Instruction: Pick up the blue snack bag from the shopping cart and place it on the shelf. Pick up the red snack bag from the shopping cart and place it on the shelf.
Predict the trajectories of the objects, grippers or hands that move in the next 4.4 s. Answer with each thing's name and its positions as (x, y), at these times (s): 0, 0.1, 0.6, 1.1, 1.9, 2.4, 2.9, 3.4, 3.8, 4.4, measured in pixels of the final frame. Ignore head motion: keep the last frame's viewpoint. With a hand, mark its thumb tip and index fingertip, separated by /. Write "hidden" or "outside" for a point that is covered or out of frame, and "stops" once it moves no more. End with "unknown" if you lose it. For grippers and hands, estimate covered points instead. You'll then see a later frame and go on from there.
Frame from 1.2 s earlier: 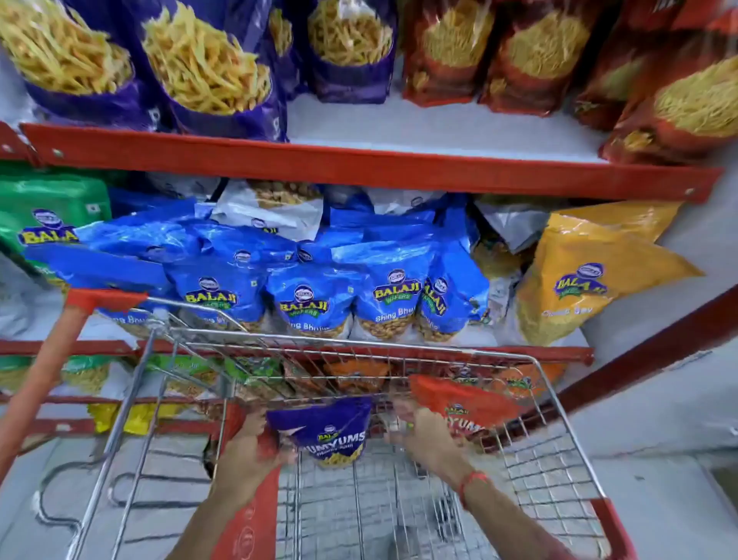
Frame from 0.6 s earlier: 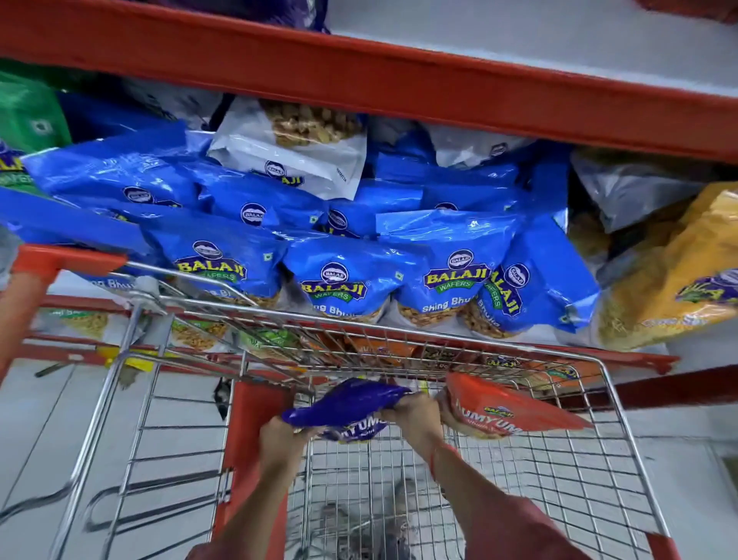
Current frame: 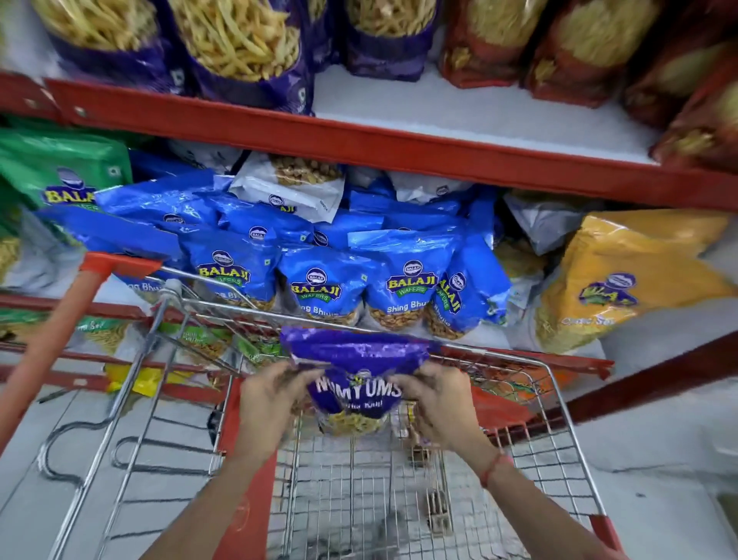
blue Numyums snack bag: (355, 382) (364, 365) (447, 181) outside outside outside outside outside stops
red Numyums snack bag: (484, 410) (484, 410) (484, 410) (484, 410) (484, 410) (484, 410) (484, 410) (484, 410) (484, 410) (459, 411)
left hand: (319, 375)/(318, 365) (321, 352)/(317, 346) (372, 130)/(367, 127) outside outside outside outside/(350, 16) (414, 225)/(419, 219) (429, 399)/(415, 366) (417, 397)/(414, 387)
right hand: (391, 378)/(404, 395) (400, 359)/(423, 381) (512, 162)/(522, 179) outside outside outside/(455, 38) outside/(467, 98) (511, 253)/(505, 251) (497, 431)/(510, 394) (495, 424)/(491, 425)

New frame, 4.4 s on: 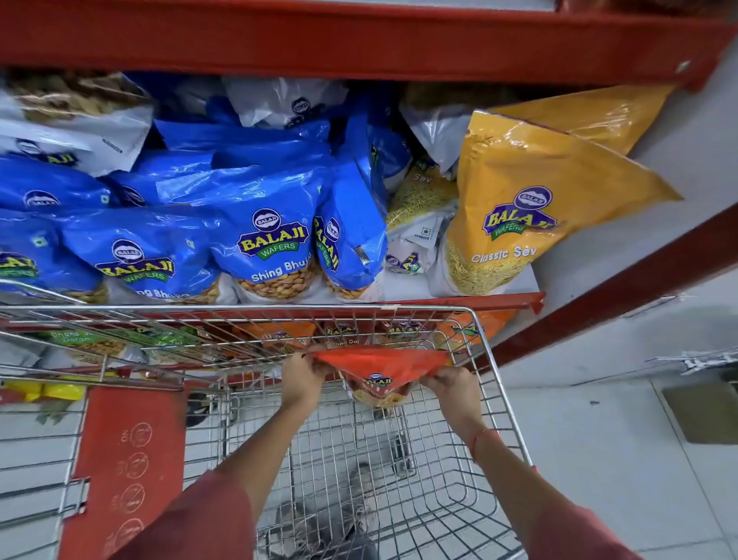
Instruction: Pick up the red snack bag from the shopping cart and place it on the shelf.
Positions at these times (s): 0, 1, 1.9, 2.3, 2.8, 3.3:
red Numyums snack bag: (378, 375) hidden outside outside outside hidden
left hand: (330, 367)/(329, 356) outside/(214, 21) outside outside outside outside
right hand: (422, 380)/(419, 382) (550, 70)/(555, 35) outside outside outside outside

